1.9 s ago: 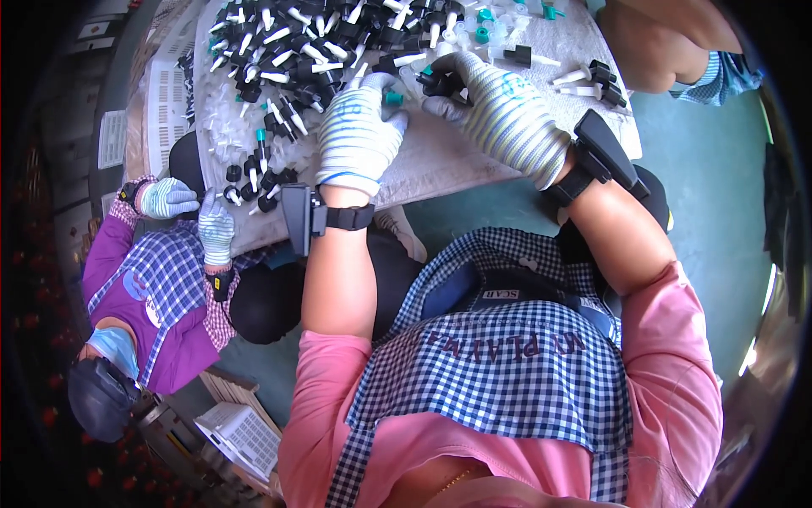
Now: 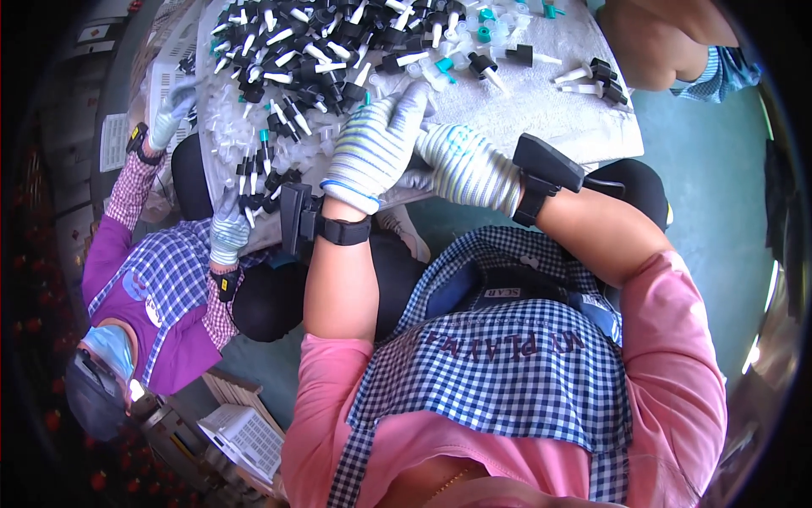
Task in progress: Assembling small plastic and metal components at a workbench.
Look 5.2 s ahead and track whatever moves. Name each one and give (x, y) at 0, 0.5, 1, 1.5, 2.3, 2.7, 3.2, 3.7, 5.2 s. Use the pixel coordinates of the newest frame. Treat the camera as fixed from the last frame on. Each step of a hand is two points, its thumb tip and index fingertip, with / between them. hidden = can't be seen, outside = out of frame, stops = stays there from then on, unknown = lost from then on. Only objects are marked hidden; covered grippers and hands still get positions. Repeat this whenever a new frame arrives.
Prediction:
black pump with white stem: hidden hidden hidden hidden (446, 78) (442, 68) (439, 62) (417, 88) hidden
left hand: (427, 101)/(419, 107) (450, 106)/(417, 125) (438, 101)/(420, 116) (399, 76)/(391, 62) (443, 104)/(417, 62) (434, 98)/(417, 84) (422, 94)/(407, 71) (382, 89)/(371, 80) (462, 89)/(434, 97)
right hand: (402, 179)/(392, 141) (415, 187)/(399, 158) (414, 181)/(397, 154) (478, 127)/(472, 98) (440, 89)/(438, 61) (447, 70)/(451, 56) (447, 63)/(446, 58) (430, 89)/(424, 101) (413, 179)/(406, 153)

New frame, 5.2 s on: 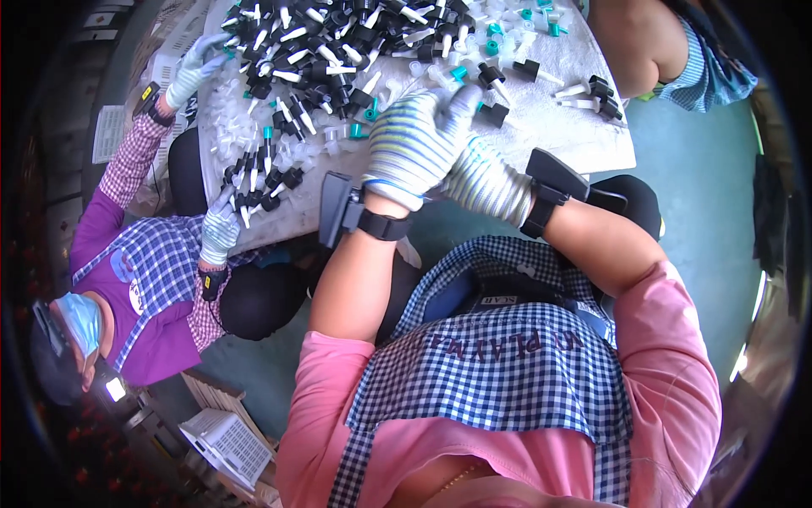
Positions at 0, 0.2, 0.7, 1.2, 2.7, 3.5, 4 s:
black pump with white stem: hidden (427, 141) (481, 104) (476, 100) (476, 100) (476, 100) hidden
black pump with white stem: hidden hidden hidden (477, 53) (454, 60) (410, 157) hidden
left hand: (474, 93)/(443, 103) (403, 52)/(390, 37) (406, 60)/(397, 39) (441, 92)/(455, 56) (422, 89)/(413, 63) (402, 93)/(398, 84) (488, 119)/(455, 113)
right hand: (417, 181)/(411, 156) (424, 161)/(414, 127) (467, 112)/(462, 71) (463, 78)/(462, 48) (451, 81)/(447, 60) (411, 175)/(412, 144) (424, 184)/(417, 155)

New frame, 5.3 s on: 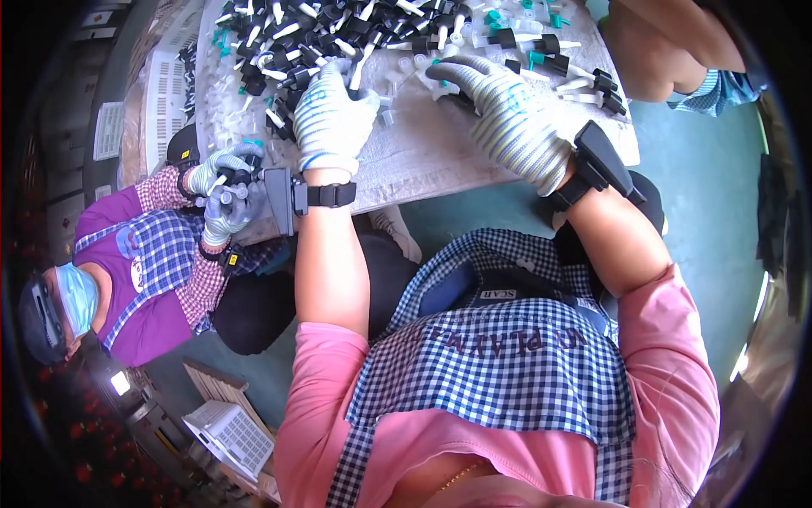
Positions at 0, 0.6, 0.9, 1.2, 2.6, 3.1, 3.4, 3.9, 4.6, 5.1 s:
black pump with white stem: hidden (447, 76) (443, 89) (440, 73) (404, 151) (441, 114) (470, 87) (514, 48) hidden hidden
bunch of black and white pumps: hidden hidden hidden hidden hidden hidden hidden hidden (506, 70) (469, 63)
left hand: (365, 89)/(347, 66) (407, 120)/(401, 101) (401, 106)/(389, 98) (396, 85)/(396, 86) (375, 84)/(389, 89) (478, 102)/(448, 98) (478, 97)/(452, 93) (442, 112)/(462, 80) (488, 90)/(491, 38) (466, 57)/(454, 20)
right hand: (454, 101)/(439, 71) (431, 90)/(431, 76) (428, 117)/(429, 98) (437, 86)/(440, 66) (404, 175)/(390, 139) (418, 168)/(413, 148) (418, 168)/(411, 145) (488, 59)/(494, 32) (515, 69)/(525, 46) (473, 46)/(484, 26)

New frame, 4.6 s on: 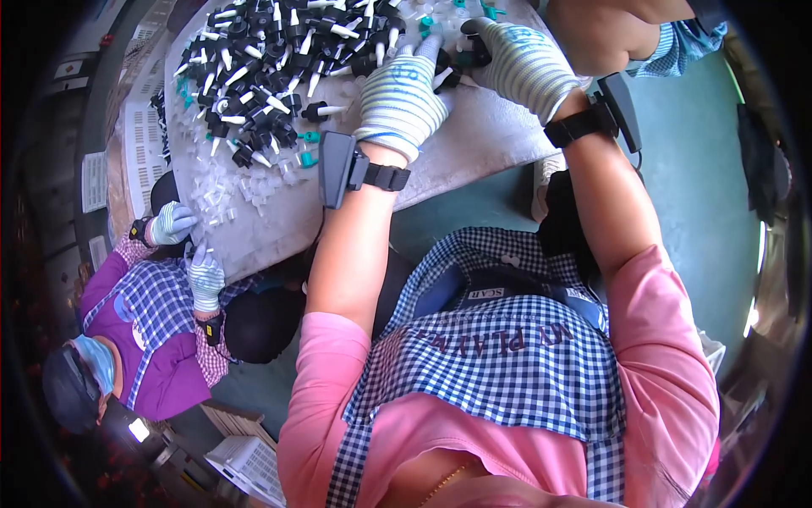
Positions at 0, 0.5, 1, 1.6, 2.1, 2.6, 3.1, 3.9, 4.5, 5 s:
bunch of black and white pumps: (454, 66) (414, 71) (345, 81) (335, 142) (290, 283) hidden hidden hidden hidden hidden
black pump with white stem: (317, 112) (317, 112) (317, 112) (317, 112) (317, 112) (317, 112) (317, 112) (317, 112) (337, 109) (392, 108)
left hand: (439, 90)/(433, 35) (410, 67)/(389, 25) (353, 52)/(367, 35) (318, 119)/(322, 91) (270, 278)/(260, 256) (275, 411)/(284, 402) (306, 413)/(303, 406) (289, 222)/(283, 209) (349, 107)/(328, 87) (341, 108)/(333, 83)
right hand: (465, 64)/(471, 36) (415, 53)/(424, 25) (365, 89)/(368, 26) (361, 121)/(337, 90) (362, 179)/(341, 153) (362, 159)/(341, 143) (372, 157)/(357, 148) (385, 173)/(372, 165) (384, 130)/(375, 106) (388, 119)/(393, 106)

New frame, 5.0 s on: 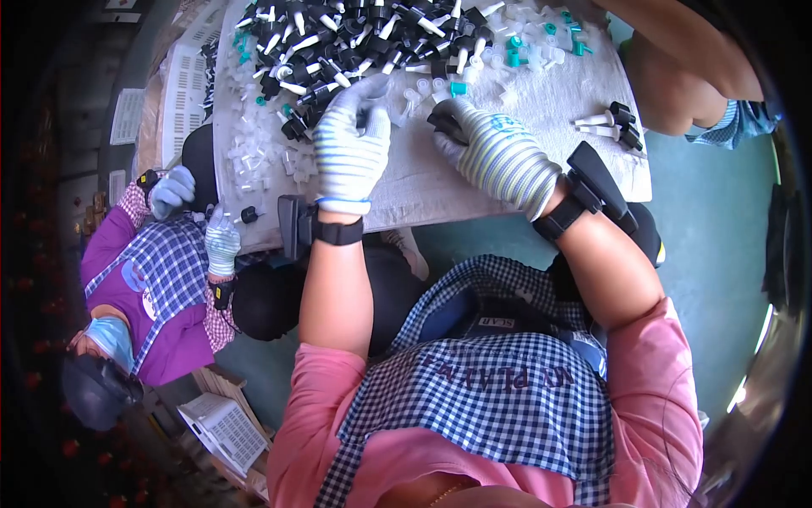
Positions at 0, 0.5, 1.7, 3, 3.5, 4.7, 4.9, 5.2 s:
black pump with white stem: (444, 119) (454, 106) (442, 118) hidden (418, 133) (514, 107) (514, 105) hidden
left hand: (389, 111)/(385, 82) (420, 110)/(416, 90) (407, 108)/(404, 92) (454, 125)/(425, 136) (408, 112)/(414, 110) (423, 94)/(425, 74) (412, 94)/(415, 72) (434, 85)/(431, 65)
right hand: (438, 135)/(445, 120) (447, 118)/(453, 97) (429, 129)/(438, 111) (404, 202)/(399, 179) (418, 158)/(420, 140) (532, 109)/(517, 106) (527, 106)/(515, 105) (477, 100)/(476, 63)

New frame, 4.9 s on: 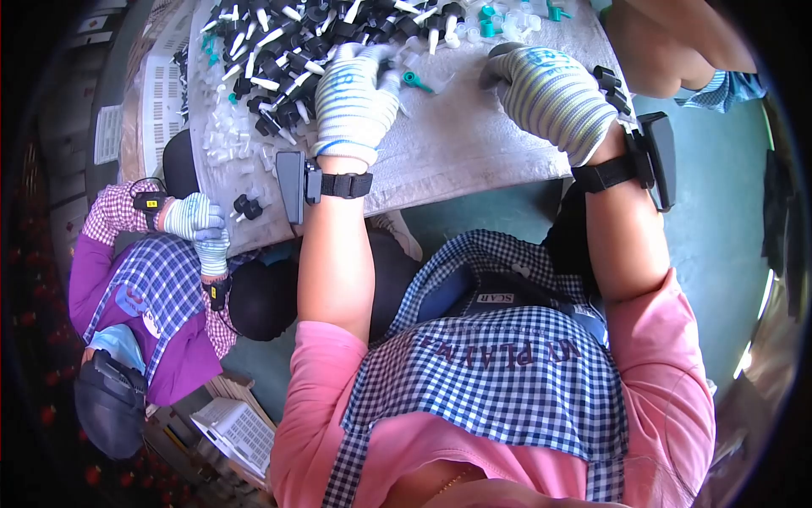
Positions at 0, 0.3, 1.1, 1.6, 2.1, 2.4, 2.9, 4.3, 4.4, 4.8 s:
black pump with white stem: (495, 76) hidden hidden hidden hidden hidden hidden (513, 81) stops
black pump with white stem: hidden hidden (447, 49) (452, 50) (437, 66) (431, 75) hidden hidden hidden hidden
left hand: (389, 74)/(389, 51) (411, 62)/(406, 42) (426, 70)/(423, 48) (417, 81)/(415, 64) (368, 68)/(381, 59) (384, 74)/(387, 59) (398, 73)/(401, 51) (405, 122)/(408, 69) (406, 121)/(410, 66) (406, 117)/(405, 62)
right hand: (508, 77)/(496, 77) (457, 74)/(452, 37) (435, 73)/(435, 30) (440, 64)/(448, 22) (432, 85)/(430, 54) (432, 90)/(429, 57) unknown

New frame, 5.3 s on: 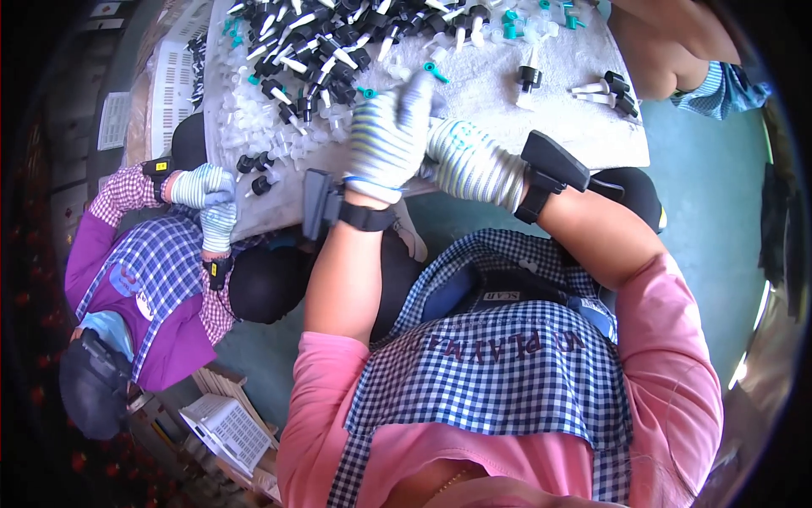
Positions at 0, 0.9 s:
left hand: (418, 81)/(425, 88) (442, 66)/(444, 55)
right hand: (415, 166)/(397, 145) (475, 93)/(466, 56)

